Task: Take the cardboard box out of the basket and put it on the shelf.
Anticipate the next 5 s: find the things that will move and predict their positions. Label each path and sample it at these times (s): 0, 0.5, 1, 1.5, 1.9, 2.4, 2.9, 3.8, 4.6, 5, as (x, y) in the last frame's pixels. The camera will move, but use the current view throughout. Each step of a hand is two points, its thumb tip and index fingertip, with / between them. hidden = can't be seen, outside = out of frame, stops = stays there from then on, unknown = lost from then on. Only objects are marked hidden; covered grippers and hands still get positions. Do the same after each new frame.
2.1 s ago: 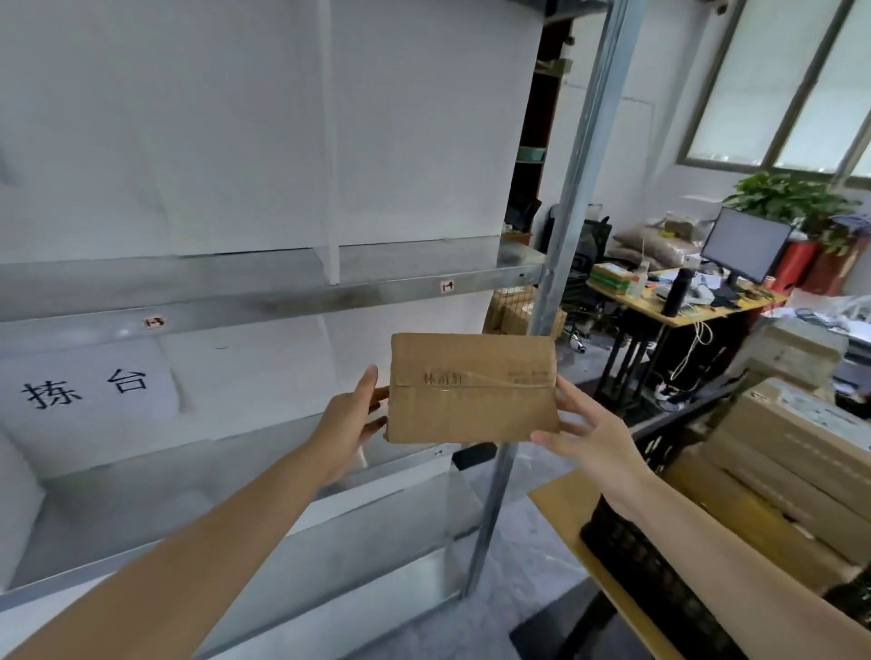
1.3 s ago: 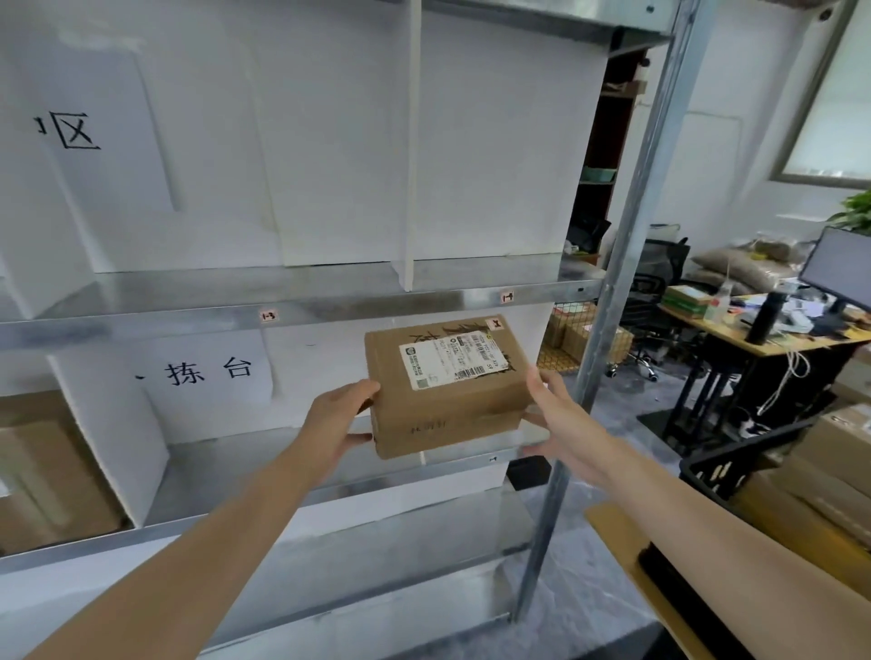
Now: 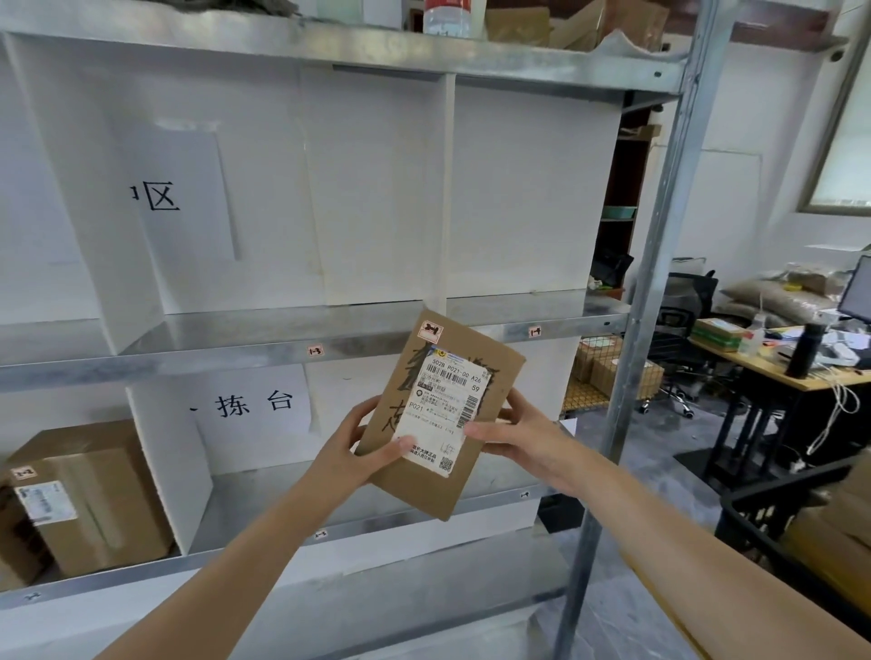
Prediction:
brown box with white label and black scribbles: (440, 412) (402, 422) (224, 495) outside outside outside outside outside outside outside
left hand: (413, 437)/(391, 396) (370, 452)/(358, 426) (154, 511)/(154, 497) outside outside outside outside outside outside outside
right hand: (461, 439)/(474, 380) (415, 462)/(434, 396) (247, 538)/(242, 489) outside outside outside/(44, 510) outside outside outside outside

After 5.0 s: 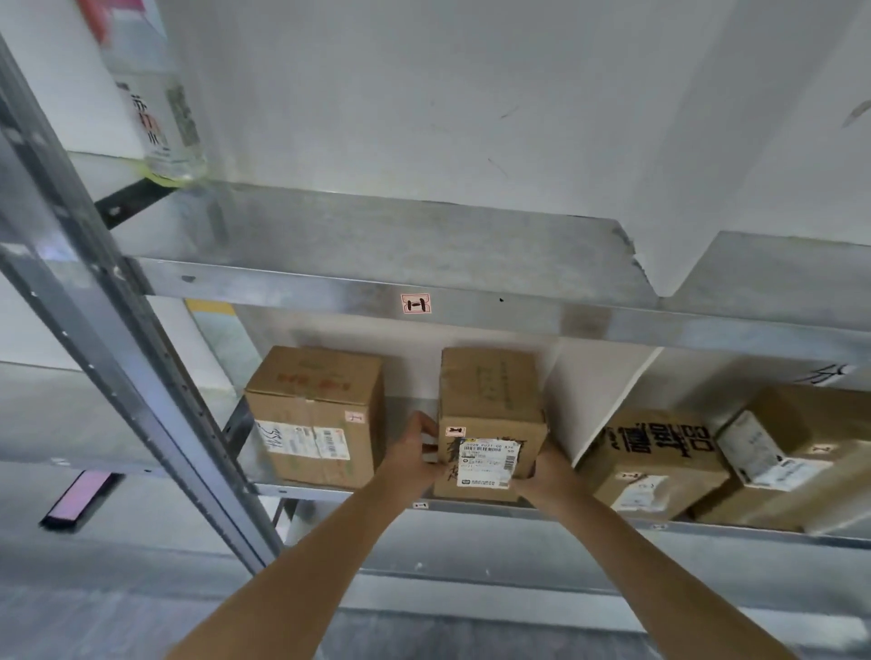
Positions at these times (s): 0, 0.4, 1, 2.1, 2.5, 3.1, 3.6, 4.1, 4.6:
brown box with white label and black scribbles: (490, 425) (492, 430) (494, 447) stops
left hand: (447, 464)/(435, 432) (446, 476)/(434, 457) (549, 546)/(524, 531) outside outside unknown
right hand: (509, 484)/(510, 443) (507, 493)/(505, 464) (701, 554)/(687, 540) unknown

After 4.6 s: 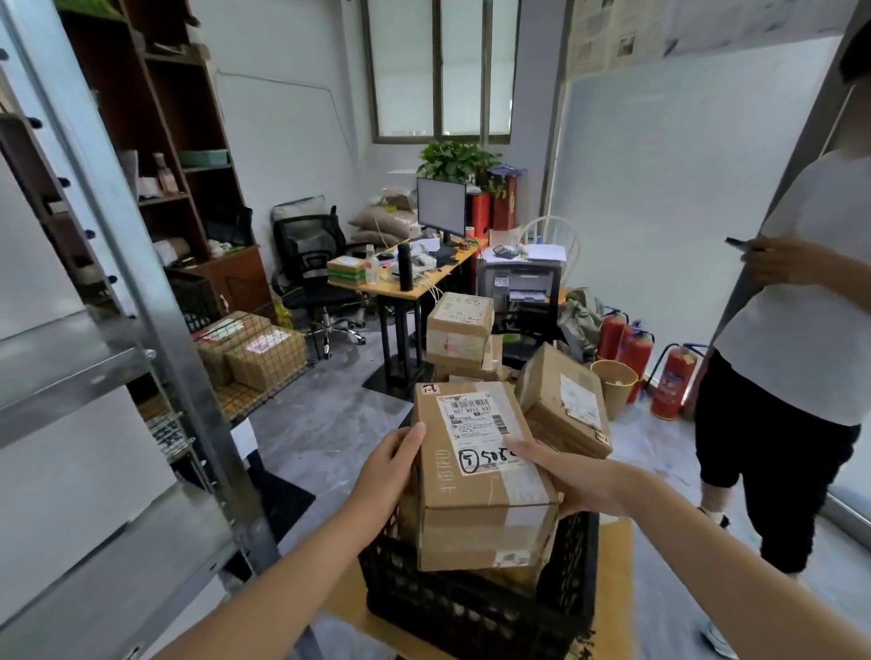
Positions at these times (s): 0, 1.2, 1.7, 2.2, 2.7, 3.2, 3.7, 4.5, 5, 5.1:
brown box with white tape marked 5082: (479, 469) (103, 578) hidden hidden hidden hidden hidden hidden hidden hidden
left hand: (422, 420)/(426, 426) outside unknown
right hand: (503, 441)/(500, 448) outside/(155, 501) unknown

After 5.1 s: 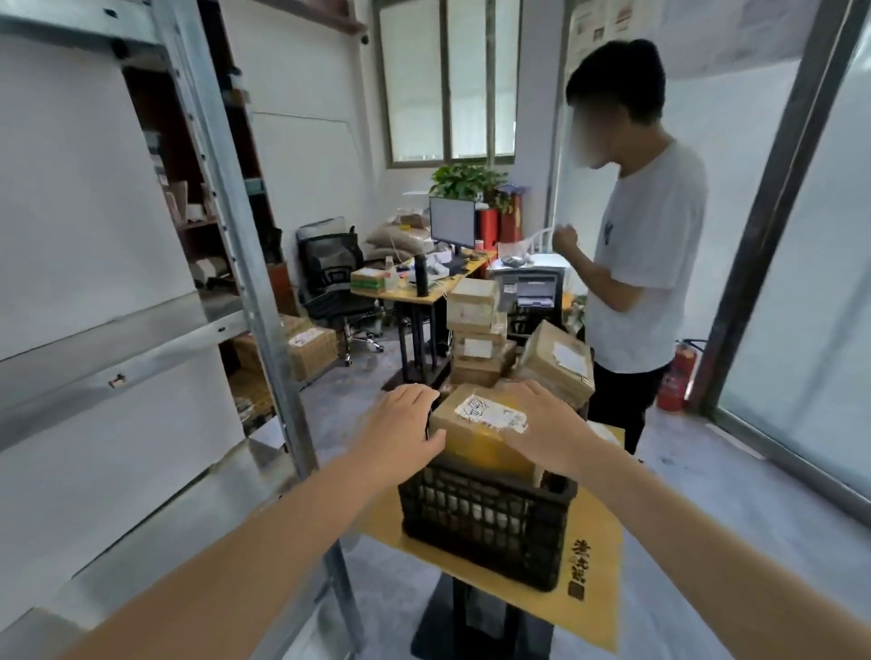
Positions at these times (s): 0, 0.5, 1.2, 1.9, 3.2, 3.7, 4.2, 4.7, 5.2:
brown box with yellow tape: (487, 430) (488, 427) (498, 430) (527, 378) (170, 442) outside outside outside outside
left hand: (448, 423)/(441, 384) (455, 399)/(449, 377) (459, 399)/(452, 406) (472, 363)/(457, 344) outside outside unknown
right hand: (499, 425)/(497, 382) (522, 432)/(547, 431) (521, 432)/(534, 446) (562, 395)/(585, 384) (154, 525)/(186, 428) outside outside outside outside

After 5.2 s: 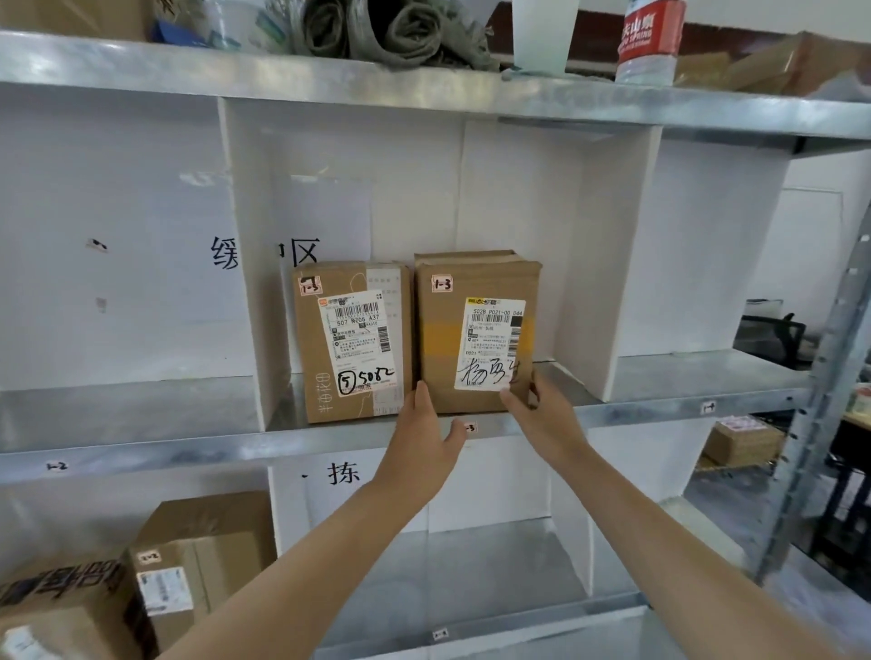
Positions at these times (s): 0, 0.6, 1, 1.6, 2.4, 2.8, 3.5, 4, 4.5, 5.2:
left hand: (462, 413)/(426, 374) (646, 463)/(627, 428) outside outside outside outside outside outside outside/(866, 531) outside
right hand: (503, 391)/(508, 372) (686, 483)/(692, 431) outside outside outside outside outside outside outside outside

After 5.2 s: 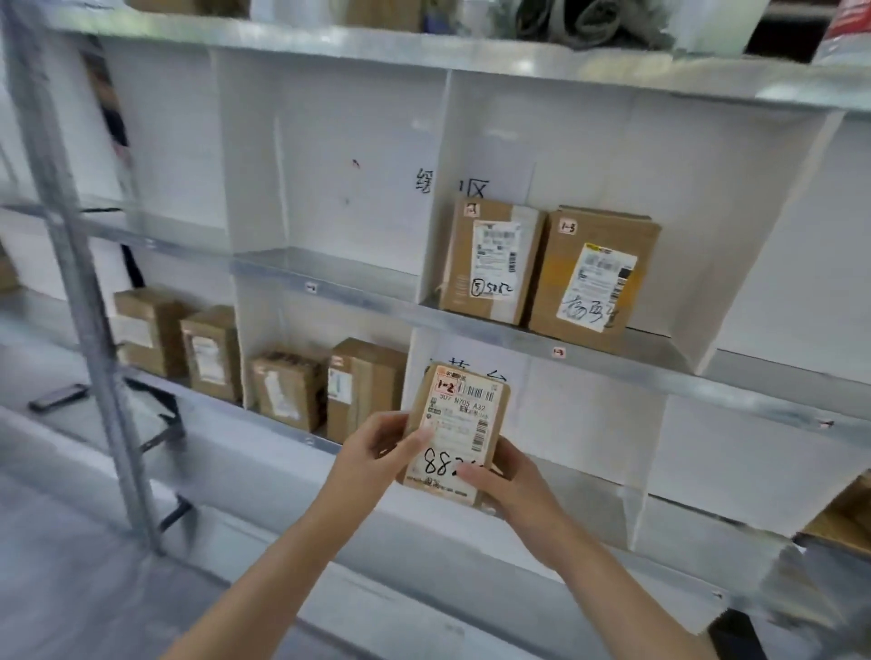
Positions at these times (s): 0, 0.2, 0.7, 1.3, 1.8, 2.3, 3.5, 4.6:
small box marked 8825: (456, 435) (349, 409) (288, 301) (289, 229) (286, 236) (289, 236) hidden hidden
left hand: (429, 431)/(423, 418) (318, 413)/(316, 401) (250, 318)/(245, 304) (262, 247)/(259, 237) (258, 250)/(260, 236) (240, 254)/(235, 236) (859, 638)/outside outside
right hand: (453, 467)/(461, 435) (352, 447)/(364, 414) (282, 324)/(302, 310) (290, 248)/(307, 238) (280, 258)/(305, 236) (283, 271)/(328, 243) outside unknown

